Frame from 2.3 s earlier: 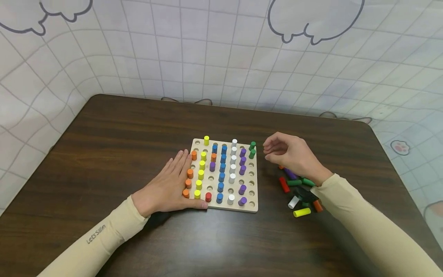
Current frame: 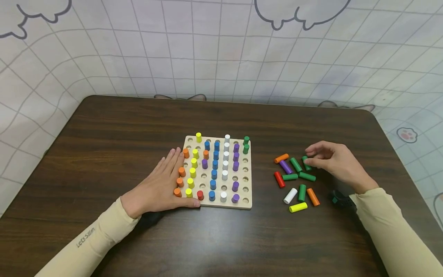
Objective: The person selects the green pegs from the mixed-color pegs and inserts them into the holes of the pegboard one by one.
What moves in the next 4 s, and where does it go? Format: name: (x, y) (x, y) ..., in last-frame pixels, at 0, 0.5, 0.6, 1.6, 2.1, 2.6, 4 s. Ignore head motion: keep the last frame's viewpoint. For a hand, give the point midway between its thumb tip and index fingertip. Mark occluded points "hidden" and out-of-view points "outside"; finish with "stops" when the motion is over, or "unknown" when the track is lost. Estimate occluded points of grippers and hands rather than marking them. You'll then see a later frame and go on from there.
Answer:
green cylindrical peg: (307, 163) (308, 164) (308, 164) (310, 165) (310, 165) (310, 160) (298, 140)
right hand: (301, 157) (302, 160) (302, 161) (304, 165) (305, 162) (306, 157) (296, 137)

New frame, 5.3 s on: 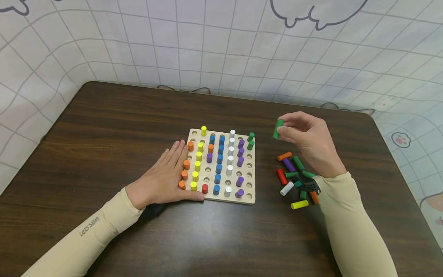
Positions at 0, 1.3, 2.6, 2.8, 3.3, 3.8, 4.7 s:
green cylindrical peg: (278, 129) (258, 148) (252, 152) stops
right hand: (276, 126) (257, 146) (251, 151) (251, 151) (250, 151) (252, 151) (266, 141)

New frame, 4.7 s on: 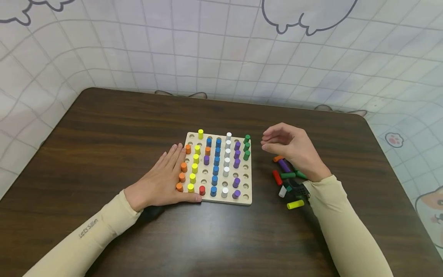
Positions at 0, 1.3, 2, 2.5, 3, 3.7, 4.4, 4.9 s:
right hand: (261, 143) (283, 150) (294, 159) (297, 168) (301, 169) (300, 175) (301, 180) (303, 180)

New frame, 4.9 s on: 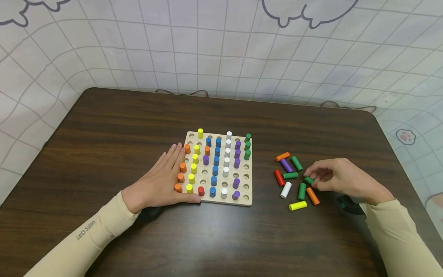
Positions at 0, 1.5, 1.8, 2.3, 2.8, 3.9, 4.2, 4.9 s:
green cylindrical peg: (309, 182) (305, 167) (301, 162) (289, 156) (278, 154) (258, 156) (255, 158) (250, 163)
right hand: (306, 181) (301, 163) (298, 158) (286, 154) (276, 151) (257, 154) (254, 156) (249, 161)

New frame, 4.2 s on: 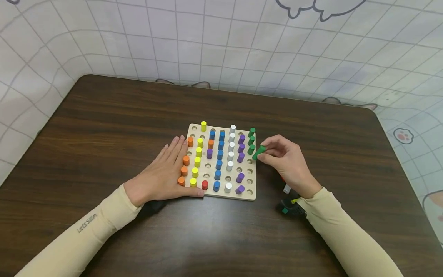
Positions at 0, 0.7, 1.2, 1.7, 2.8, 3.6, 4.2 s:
green cylindrical peg: (259, 153) (254, 157) stops
right hand: (258, 151) (253, 155) (252, 156) (252, 157) (269, 144) (288, 143) (297, 146)

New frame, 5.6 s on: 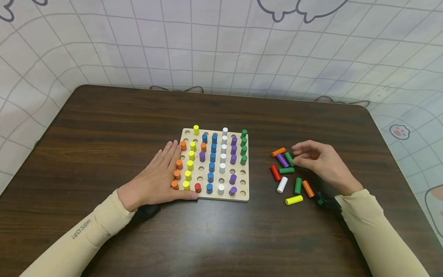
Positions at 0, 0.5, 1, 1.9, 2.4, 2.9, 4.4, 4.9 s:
green cylindrical peg: (289, 158) (291, 160) (293, 161) (300, 163) (301, 163) (301, 161) (275, 156) (265, 156)
right hand: (289, 156) (288, 158) (290, 160) (293, 161) (296, 161) (296, 159) (274, 154) (265, 152)

